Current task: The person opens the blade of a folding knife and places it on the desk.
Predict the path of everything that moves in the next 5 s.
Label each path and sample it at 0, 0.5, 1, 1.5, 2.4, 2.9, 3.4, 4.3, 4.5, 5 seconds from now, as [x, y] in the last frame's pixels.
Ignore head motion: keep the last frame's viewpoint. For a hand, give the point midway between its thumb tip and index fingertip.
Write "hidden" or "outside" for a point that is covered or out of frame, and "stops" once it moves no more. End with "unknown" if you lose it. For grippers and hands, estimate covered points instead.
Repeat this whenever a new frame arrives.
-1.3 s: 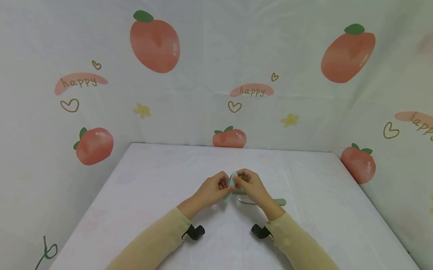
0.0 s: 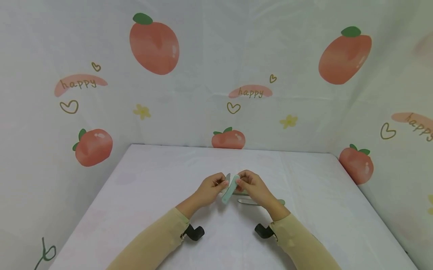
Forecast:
light blue folding knife: [231, 189] [228, 183] [229, 182] [230, 190] [229, 191] [227, 172] [227, 171] [227, 178] [226, 180] [222, 188]
left hand: [225, 186] [216, 174] [215, 175] [215, 184] [213, 184] [211, 172] [211, 171] [210, 180] [208, 182] [202, 188]
right hand: [234, 182] [240, 175] [242, 174] [242, 182] [242, 183] [245, 171] [245, 170] [245, 177] [244, 181] [239, 190]

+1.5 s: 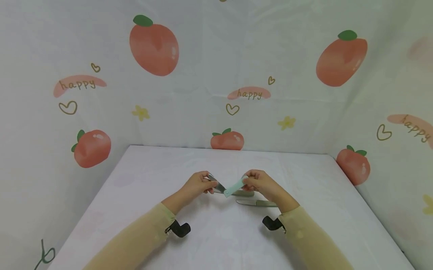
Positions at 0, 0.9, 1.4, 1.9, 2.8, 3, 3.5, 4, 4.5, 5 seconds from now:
light blue folding knife: [229, 191] [228, 192] [226, 173] [226, 171] [226, 178] [225, 181] [221, 189] [214, 191] [211, 196] [208, 198]
left hand: [214, 185] [212, 185] [210, 172] [210, 172] [209, 181] [208, 183] [202, 189] [194, 192] [189, 196] [187, 197]
right hand: [241, 182] [241, 184] [244, 172] [244, 171] [244, 178] [243, 182] [238, 191] [231, 195] [228, 199] [226, 201]

